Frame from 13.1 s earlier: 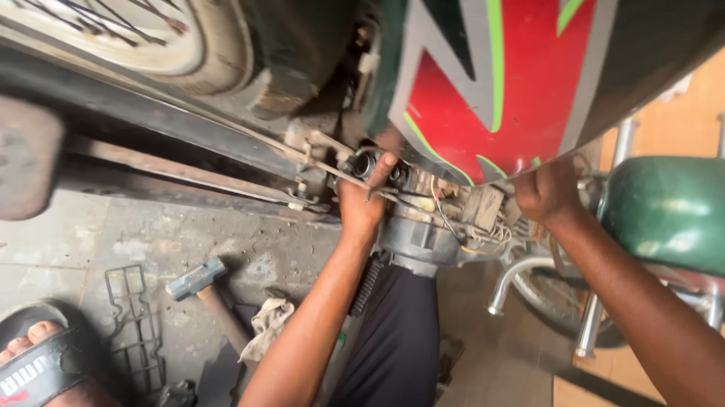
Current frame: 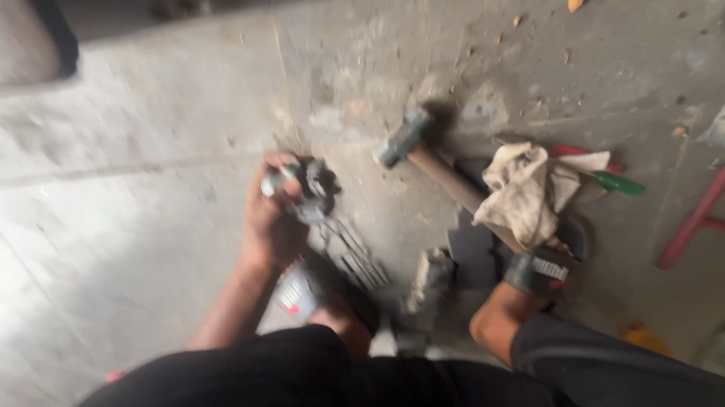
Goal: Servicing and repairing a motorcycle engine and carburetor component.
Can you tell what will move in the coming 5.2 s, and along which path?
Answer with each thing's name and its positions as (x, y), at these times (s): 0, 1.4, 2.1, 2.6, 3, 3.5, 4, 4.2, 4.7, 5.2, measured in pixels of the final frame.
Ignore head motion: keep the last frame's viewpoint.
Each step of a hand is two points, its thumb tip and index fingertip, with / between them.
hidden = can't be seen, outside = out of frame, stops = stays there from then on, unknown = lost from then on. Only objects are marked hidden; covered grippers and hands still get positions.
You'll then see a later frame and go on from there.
metal carburetor: (306, 189) (373, 214) (366, 216) (356, 180) (379, 185) (358, 246) (369, 264) (381, 276) (383, 286) (402, 264)
red-handled pliers: (561, 151) (561, 151) (561, 151) (534, 162) (543, 149) (623, 185) (626, 245) (585, 275) (517, 383) (508, 369)
dirty beige rag: (523, 190) (521, 190) (484, 228) (505, 194) stops
left hand: (293, 187)/(294, 164) (365, 199)/(366, 189) (353, 196)/(374, 183) (370, 218)/(336, 162) (406, 238)/(426, 179) (378, 293)/(397, 230) (361, 313)/(409, 257) (353, 251)/(414, 224) (372, 256)/(425, 237) (387, 274)/(432, 261)
right hand: (579, 206)/(556, 193) (507, 219)/(518, 180) (555, 200)/(565, 159) (512, 175)/(540, 148) (519, 160)/(547, 134) (576, 182)/(581, 132) (602, 301)/(587, 264) (594, 321)/(594, 277) outside outside

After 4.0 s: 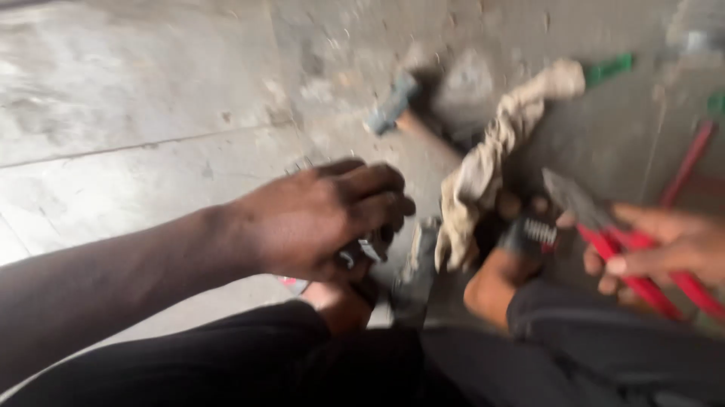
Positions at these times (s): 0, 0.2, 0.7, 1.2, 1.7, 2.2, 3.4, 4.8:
metal carburetor: (365, 249) (377, 264) (379, 270) (396, 249) (387, 255) (370, 292) (379, 317) (379, 320)
red-handled pliers: (612, 235) (570, 260) (495, 332) (490, 331) (494, 325) (494, 280) (488, 303) (490, 319)
left hand: (359, 296)/(401, 239) (351, 242)/(406, 214) (368, 243)/(416, 221) (382, 260)/(423, 245) (361, 258)/(419, 235) (372, 330)/(411, 266) (356, 345)/(409, 299) (367, 346)/(403, 306)
right hand: (597, 295)/(581, 261) (587, 310)/(586, 269) outside (588, 387)/(572, 396) (562, 382)/(556, 390) (506, 324)/(536, 257) (554, 336)/(562, 295) (553, 376)/(563, 323)

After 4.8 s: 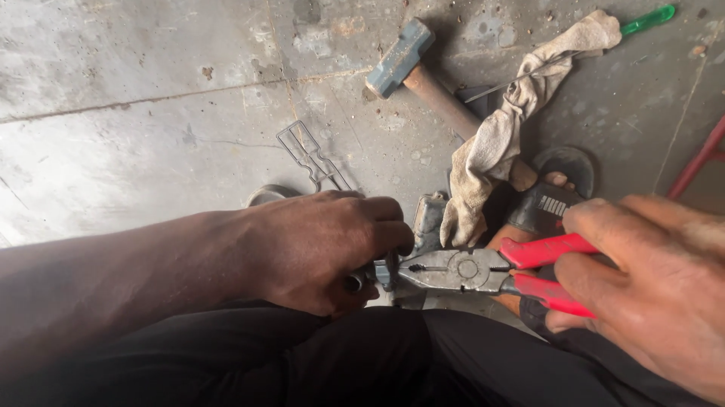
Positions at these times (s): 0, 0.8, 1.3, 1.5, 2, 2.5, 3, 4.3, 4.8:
metal carburetor: (374, 274) (375, 275) (372, 290) (377, 284) (379, 288) (378, 274) (374, 281) (339, 257) (346, 221)
red-handled pliers: (498, 271) (515, 243) (498, 269) (500, 271) (499, 275) (505, 267) (508, 275) (639, 108) (625, 123)
left hand: (361, 302)/(401, 258) (366, 313)/(422, 244) (361, 327)/(422, 269) (364, 327)/(420, 273) (370, 329)/(435, 259) (364, 315)/(414, 288) (371, 318)/(421, 250) (340, 294)/(402, 215) (345, 255)/(393, 186)
right hand: (565, 331)/(585, 276) (589, 259)/(578, 209) (607, 248)/(590, 230) (604, 268)/(574, 247) (606, 280)/(588, 241) (578, 266)/(587, 238) (579, 303)/(577, 272) (657, 164)/(654, 121) (468, 236)/(430, 201)

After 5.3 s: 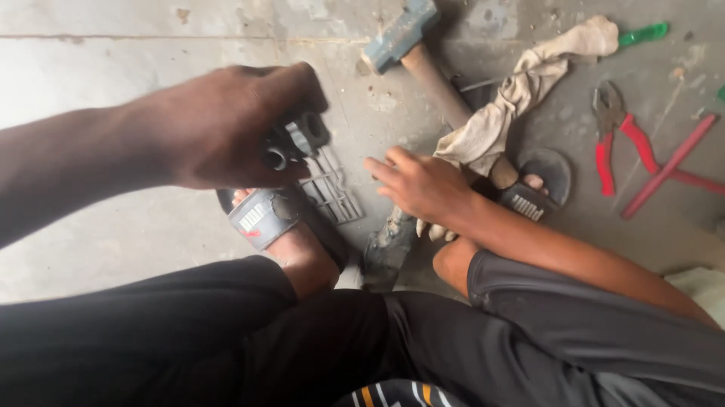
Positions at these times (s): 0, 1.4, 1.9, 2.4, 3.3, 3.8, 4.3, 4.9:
metal carburetor: (297, 136) outside outside outside outside hidden outside hidden
left hand: (298, 169)/(314, 107) outside unknown
right hand: (381, 193)/(367, 164) (427, 161)/(434, 160) (430, 173)/(431, 170) (440, 170)/(443, 169) (447, 172)/(446, 170) (444, 168)/(443, 167) (442, 175)/(442, 173) (442, 182)/(444, 179)

